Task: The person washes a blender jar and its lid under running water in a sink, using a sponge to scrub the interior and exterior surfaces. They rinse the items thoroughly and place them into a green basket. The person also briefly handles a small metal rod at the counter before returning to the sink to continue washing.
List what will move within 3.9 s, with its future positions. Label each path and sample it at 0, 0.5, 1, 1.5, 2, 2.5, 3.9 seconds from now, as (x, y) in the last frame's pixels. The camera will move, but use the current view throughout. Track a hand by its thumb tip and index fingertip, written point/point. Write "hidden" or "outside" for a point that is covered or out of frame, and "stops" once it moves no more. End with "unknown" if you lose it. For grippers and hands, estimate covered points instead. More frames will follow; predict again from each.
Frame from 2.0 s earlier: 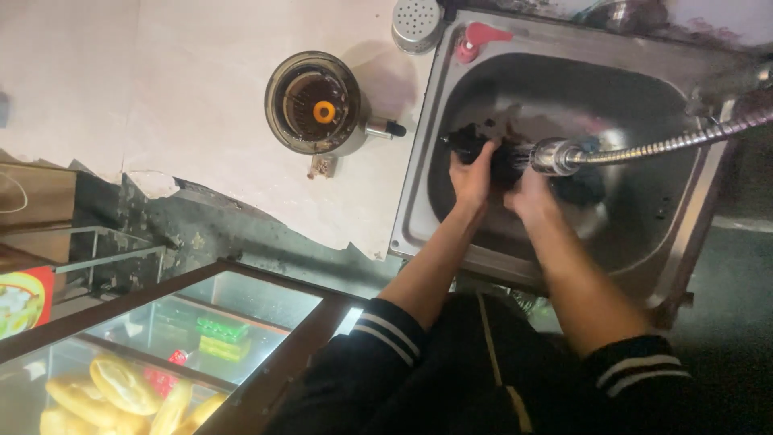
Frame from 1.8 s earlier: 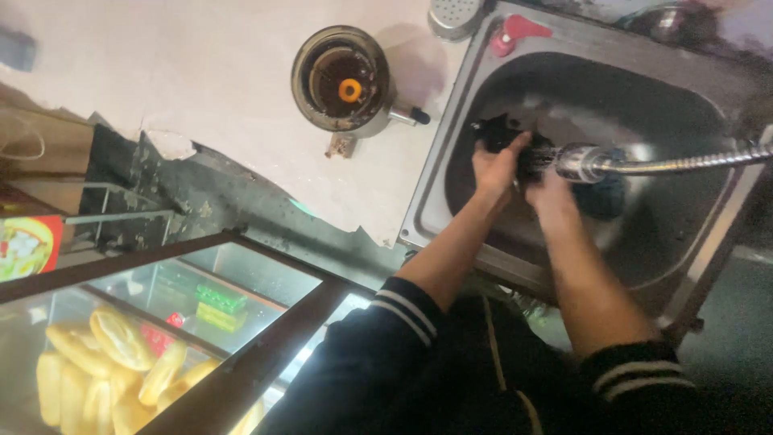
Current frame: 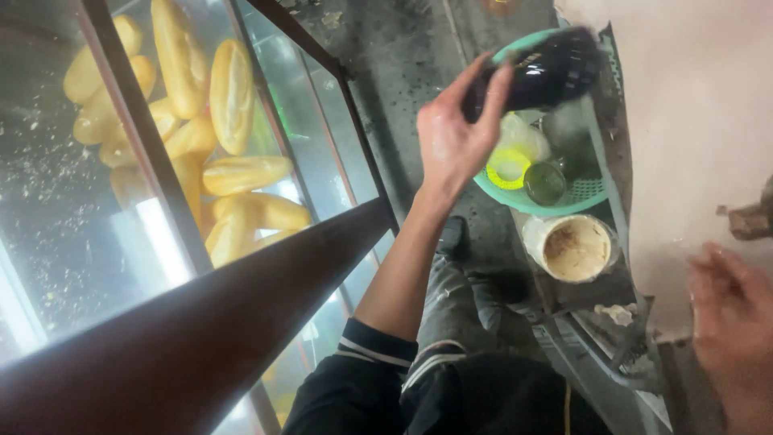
black juicer auger: (537, 75) (491, 98) hidden hidden hidden hidden hidden
left hand: (512, 85)/(495, 62) (493, 97)/(477, 95) (506, 109)/(492, 81) (502, 102)/(495, 94) outside outside outside

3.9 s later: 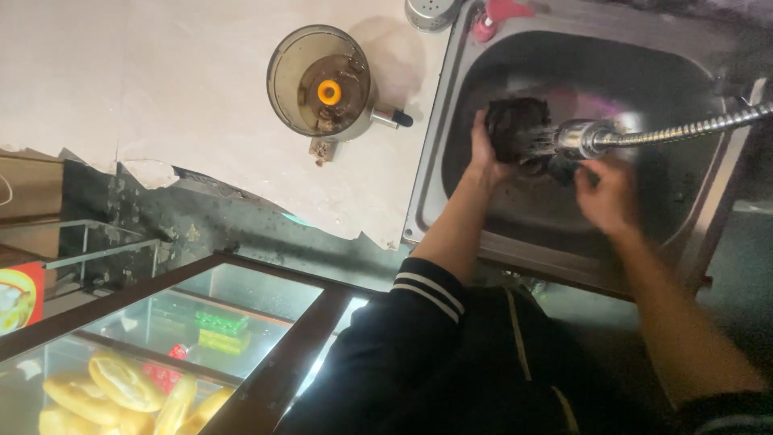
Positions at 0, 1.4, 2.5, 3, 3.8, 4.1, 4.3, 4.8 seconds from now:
round dark juicer strainer with metal mesh: (517, 129) (521, 138) (519, 131) (519, 122) (522, 155) (507, 151) (516, 151) (506, 129)
blue scrubbing sponge: (565, 172) (552, 190) (536, 215) (535, 164) (541, 130) (543, 118) (545, 110) (559, 180)
left hand: (496, 97)/(520, 113) (496, 107)/(521, 124) (536, 106)/(501, 114) (492, 103)/(487, 118) (529, 126)/(506, 129) (505, 109)/(512, 130) (510, 118)/(518, 139) (480, 121)/(518, 134)
right hand: (575, 180)/(567, 163) (550, 206)/(566, 184) (539, 222)/(545, 202) (545, 139)/(563, 127) (547, 132)/(550, 125) (584, 145)/(587, 133) (602, 141)/(599, 125) (566, 139)/(575, 127)

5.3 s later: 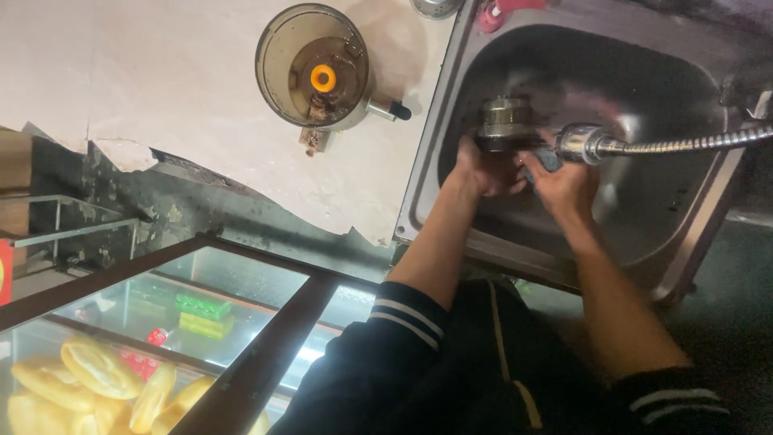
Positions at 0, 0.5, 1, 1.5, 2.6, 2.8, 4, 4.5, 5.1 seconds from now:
round dark juicer strainer with metal mesh: (505, 127) (509, 140) (518, 124) (524, 116) (521, 139) (521, 129) (44, 231) (309, 129) hidden
translucent blender jar with orange hub: (316, 70) (316, 70) (316, 70) (316, 70) (316, 70) (316, 70) (316, 70) (317, 62) (318, 53)
blue scrubbing sponge: (542, 162) (552, 177) hidden hidden (634, 236) stops
left hand: (477, 132)/(520, 144) (488, 115)/(501, 130) (540, 115)/(497, 120) (541, 112)/(493, 121) (540, 163)/(519, 145) (537, 157)/(504, 131) (101, 221)/(7, 256) (331, 142)/(291, 123) (301, 155)/(303, 162)
right hand: (530, 158)/(545, 145) (547, 148)/(563, 138) (519, 149)/(520, 150) (526, 149)/(530, 146) (583, 148)/(590, 120) (581, 147)/(601, 135) (531, 170)/(538, 145) unknown

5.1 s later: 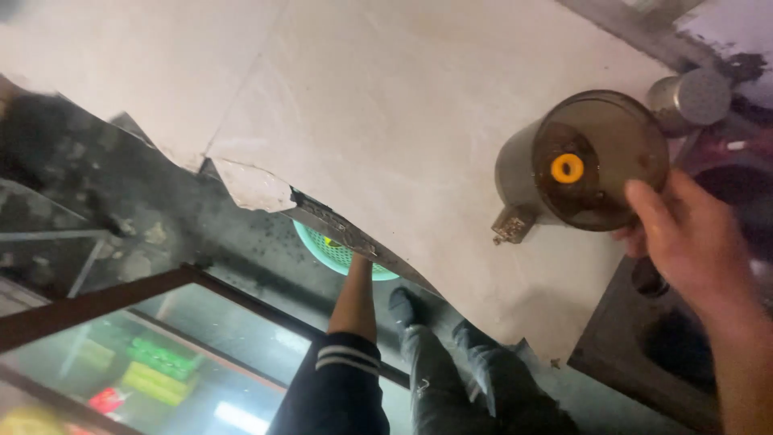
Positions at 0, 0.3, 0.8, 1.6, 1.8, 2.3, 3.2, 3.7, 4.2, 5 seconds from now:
translucent blender jar with orange hub: (582, 164) (683, 242) outside (727, 289) (743, 283) (742, 277) (750, 279) (757, 283) (750, 280) (745, 284)
chrome faucet spray head on flexible hose: (717, 288) (717, 288) (735, 271) outside outside outside stops
left hand: (374, 223)/(370, 229) (361, 279)/(379, 279) outside/(755, 237) (698, 269)/(671, 236) (709, 260)/(688, 223) (709, 262)/(693, 219) (721, 265)/(700, 218) (729, 267)/(707, 221) (744, 273)/(718, 223) (733, 275)/(714, 226)
right hand: (639, 187)/(637, 192) (708, 263)/(683, 245) outside outside outside (685, 318)/(673, 294) (686, 308)/(679, 282) (688, 315)/(692, 294) (666, 316)/(669, 285) (659, 317)/(673, 286)

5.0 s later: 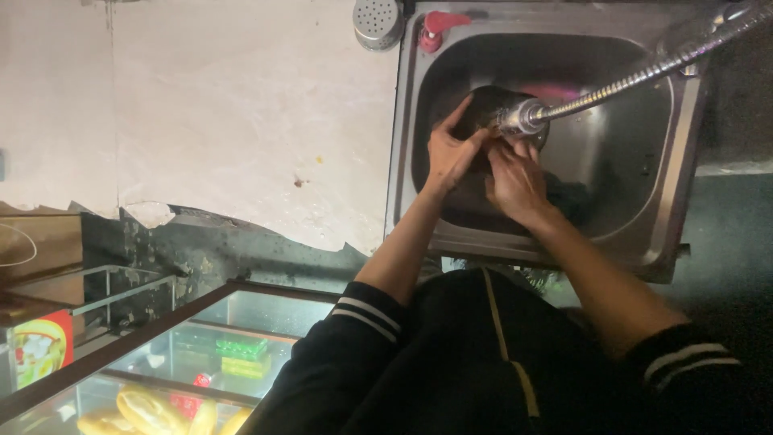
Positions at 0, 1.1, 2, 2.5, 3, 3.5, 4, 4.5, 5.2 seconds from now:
translucent blender jar with orange hub: (502, 127) (508, 119) (491, 133) (482, 137) (485, 127) (507, 125) (500, 142) (492, 124) (505, 133)
chrome faucet spray head on flexible hose: (527, 116) (527, 116) (527, 116) (527, 116) (527, 116) (547, 149) (528, 106) (560, 156) (544, 132)
left hand: (490, 124)/(473, 89) (485, 117)/(462, 108) (471, 96)/(440, 108) (475, 99)/(439, 109) (491, 135)/(442, 103) (491, 154)/(508, 119) (489, 164)/(477, 115) (459, 132)/(467, 134) (477, 124)/(472, 110)
right hand: (488, 178)/(488, 148) (526, 142)/(531, 132) (517, 145)/(516, 140) (514, 145)/(513, 142) (509, 149)/(534, 125) (557, 155)/(554, 148) (536, 115)/(535, 108) (568, 172)/(566, 159) (536, 146)/(543, 116)

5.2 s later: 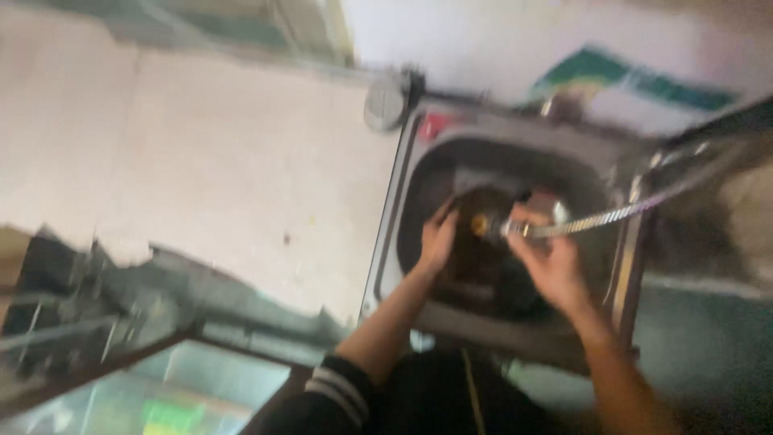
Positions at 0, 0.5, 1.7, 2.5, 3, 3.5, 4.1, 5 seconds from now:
translucent blender jar with orange hub: (482, 224) (513, 227) (487, 217) (485, 217) (484, 217) (481, 203) (474, 205) (468, 206)
left hand: (458, 212)/(454, 199) (489, 228)/(483, 213) (458, 243)/(451, 218) unknown
right hand: (510, 240)/(517, 216) outside outside unknown

